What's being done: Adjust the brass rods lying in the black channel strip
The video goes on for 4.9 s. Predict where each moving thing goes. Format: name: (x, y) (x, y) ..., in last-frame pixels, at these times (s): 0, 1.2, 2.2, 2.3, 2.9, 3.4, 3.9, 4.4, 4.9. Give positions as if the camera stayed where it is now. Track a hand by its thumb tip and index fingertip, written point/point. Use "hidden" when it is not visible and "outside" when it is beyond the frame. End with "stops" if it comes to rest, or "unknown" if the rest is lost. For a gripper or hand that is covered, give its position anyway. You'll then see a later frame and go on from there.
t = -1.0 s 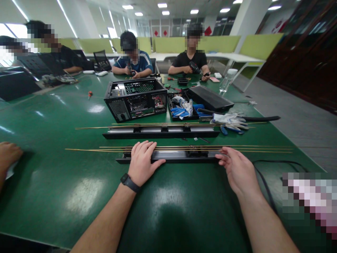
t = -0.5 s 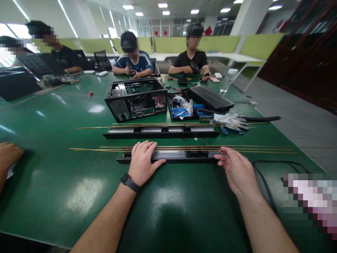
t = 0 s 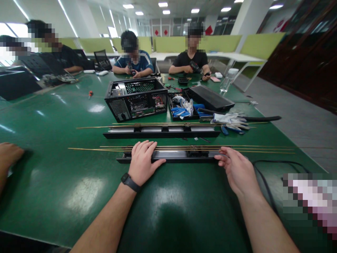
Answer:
bunch of thin brass rods: (186, 149) (186, 149) (184, 149) (185, 149) (184, 149) (183, 149) (181, 149) (181, 149) (179, 148)

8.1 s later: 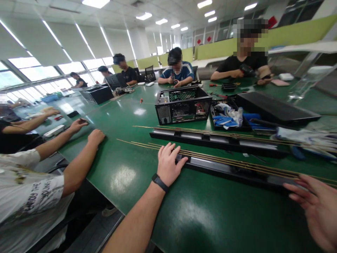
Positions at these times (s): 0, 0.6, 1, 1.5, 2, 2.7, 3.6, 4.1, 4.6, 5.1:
bunch of thin brass rods: (221, 160) (226, 162) (225, 161) (228, 162) (229, 163) (230, 162) (230, 162) (227, 161) stops
left hand: (185, 157)/(180, 147) (185, 158)/(180, 148) (185, 158)/(180, 148) (185, 158)/(180, 148) (185, 158)/(181, 148) (185, 158)/(181, 148) (182, 157)/(184, 153) (175, 153)/(177, 153) stops

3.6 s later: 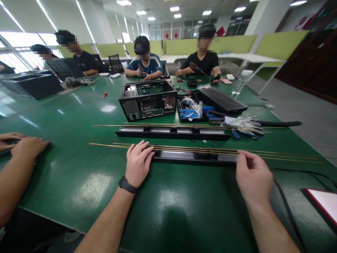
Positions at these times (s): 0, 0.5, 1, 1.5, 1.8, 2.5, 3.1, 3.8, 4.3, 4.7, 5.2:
bunch of thin brass rods: (193, 150) (191, 149) (190, 149) (190, 150) (189, 150) (189, 150) (189, 150) (188, 149) (182, 148) stops
left hand: (152, 153)/(154, 148) (144, 150)/(147, 149) (144, 150)/(145, 149) (143, 150)/(145, 150) (143, 150)/(144, 150) (149, 150)/(151, 150) (147, 150)/(148, 150) (143, 150)/(143, 150) (144, 150)/(146, 150) (142, 150)/(144, 149) (142, 150)/(143, 150)
right hand: (240, 155)/(238, 151) (225, 157)/(222, 152) (224, 158)/(222, 153) (217, 161)/(213, 149) (216, 161)/(213, 148) (214, 161)/(212, 148) (215, 161)/(213, 148) (214, 161)/(213, 148) (213, 160)/(214, 147) stops

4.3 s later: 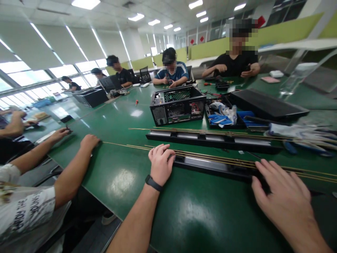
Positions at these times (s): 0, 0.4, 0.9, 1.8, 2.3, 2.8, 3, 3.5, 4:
bunch of thin brass rods: (213, 157) (213, 158) (212, 157) (213, 158) (212, 159) (219, 159) (222, 160) stops

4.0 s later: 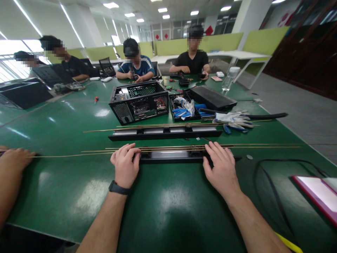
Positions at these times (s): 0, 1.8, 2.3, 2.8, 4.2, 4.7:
bunch of thin brass rods: (182, 148) (170, 149) (174, 148) (176, 149) (183, 149) (183, 149)

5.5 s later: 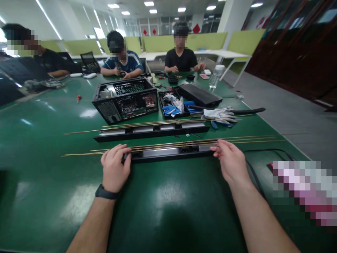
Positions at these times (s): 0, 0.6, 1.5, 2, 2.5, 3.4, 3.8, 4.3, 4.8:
bunch of thin brass rods: (175, 145) (171, 146) (173, 146) (173, 146) (177, 146) (187, 142) (185, 143) (187, 147) (191, 137)
black channel strip: (169, 153) (169, 153) (169, 153) (169, 153) (172, 153) (182, 149) (182, 151) (184, 157) (187, 145)
left hand: (129, 154)/(130, 151) (128, 154)/(132, 151) (128, 154)/(132, 151) (128, 154)/(132, 151) (128, 154)/(133, 151) (143, 153)/(148, 147) (142, 152)/(146, 148) (142, 154)/(146, 150) (151, 148)/(155, 144)
right hand: (216, 140)/(217, 142) (214, 141)/(216, 141) (221, 142)/(224, 141) (217, 141)/(219, 141) (217, 144)/(220, 142) (229, 141)/(229, 140) (230, 141)/(230, 141) (233, 147)/(233, 149) (234, 134)/(233, 135)

